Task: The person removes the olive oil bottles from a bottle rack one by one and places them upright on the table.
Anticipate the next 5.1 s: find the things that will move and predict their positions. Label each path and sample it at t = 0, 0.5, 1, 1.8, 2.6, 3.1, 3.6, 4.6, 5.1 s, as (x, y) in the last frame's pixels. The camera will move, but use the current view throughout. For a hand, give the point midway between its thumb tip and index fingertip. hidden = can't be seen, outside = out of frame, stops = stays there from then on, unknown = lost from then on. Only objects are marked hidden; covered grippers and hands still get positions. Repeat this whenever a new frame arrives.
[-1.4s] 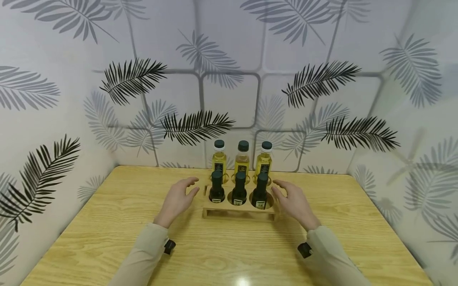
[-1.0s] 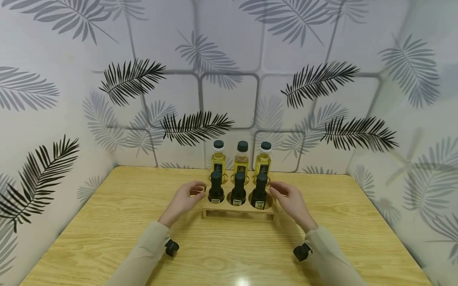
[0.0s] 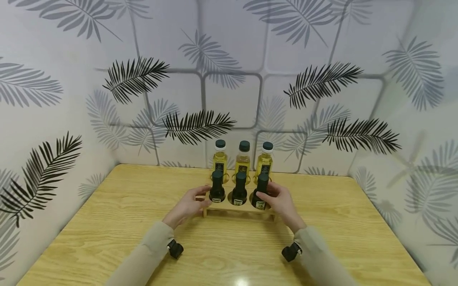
small dark olive oil bottle: (260, 193) (261, 193) (263, 190) (269, 184) (280, 177) (286, 175) stops
right hand: (256, 185) (258, 184) (260, 180) (266, 174) (276, 166) (282, 165) stops

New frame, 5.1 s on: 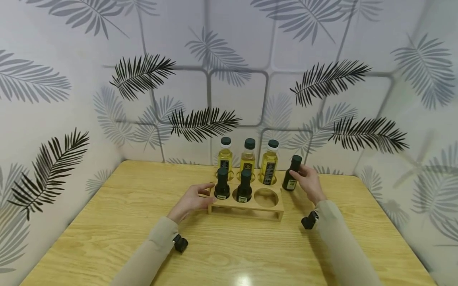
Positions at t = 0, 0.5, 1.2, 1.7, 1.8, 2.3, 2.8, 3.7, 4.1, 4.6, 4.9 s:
right hand: (287, 165) (288, 166) (294, 169) (283, 175) (280, 176) (270, 180) (254, 185) (246, 182) (245, 181) (245, 181) (247, 176)

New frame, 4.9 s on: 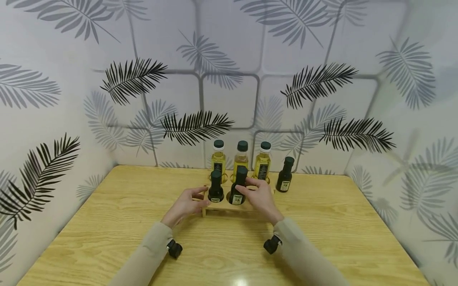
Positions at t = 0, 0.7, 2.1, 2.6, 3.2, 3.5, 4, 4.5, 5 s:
small dark olive oil bottle: (238, 188) (247, 179) (277, 177) (286, 177) (292, 181) (295, 182) (299, 182) (299, 181) (303, 180)
right hand: (240, 178) (249, 170) (278, 168) (283, 168) (289, 170) (292, 172) (296, 171) (298, 170) (301, 169)

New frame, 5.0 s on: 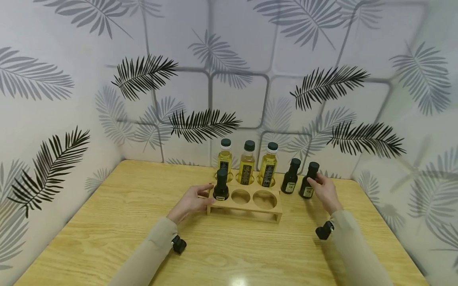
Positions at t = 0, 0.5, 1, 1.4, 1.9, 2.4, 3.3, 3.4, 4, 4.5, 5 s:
right hand: (307, 171) (308, 171) (307, 172) (311, 173) (298, 180) (279, 181) (255, 183) (253, 184) (240, 183) (228, 181) (221, 182)

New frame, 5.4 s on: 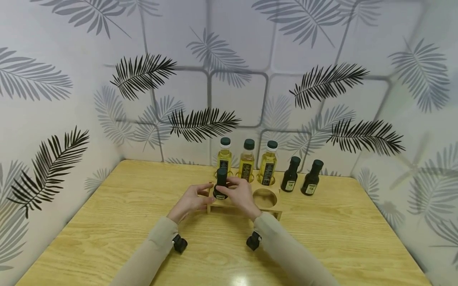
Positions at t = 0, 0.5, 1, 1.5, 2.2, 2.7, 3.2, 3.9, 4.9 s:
small dark olive oil bottle: (221, 185) (221, 183) (224, 180) (234, 177) (253, 178) (263, 178) (276, 178) (297, 179) (316, 184)
right hand: (220, 180) (221, 178) (225, 172) (234, 169) (254, 169) (262, 170) (276, 168) (293, 170) (310, 173)

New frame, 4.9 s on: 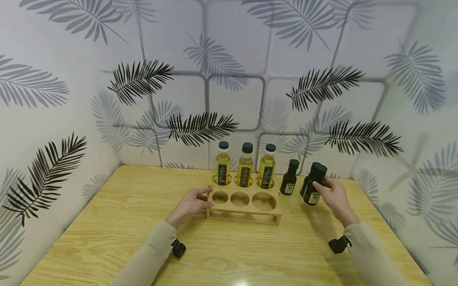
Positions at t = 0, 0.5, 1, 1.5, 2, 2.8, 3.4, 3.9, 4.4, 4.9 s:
small dark olive oil bottle: (315, 186) (320, 188) (326, 189) (329, 188) (331, 186) stops
right hand: (309, 175) (314, 177) (320, 177) (321, 177) (324, 175) (326, 175) (327, 175) (327, 175) (331, 179) (320, 179)

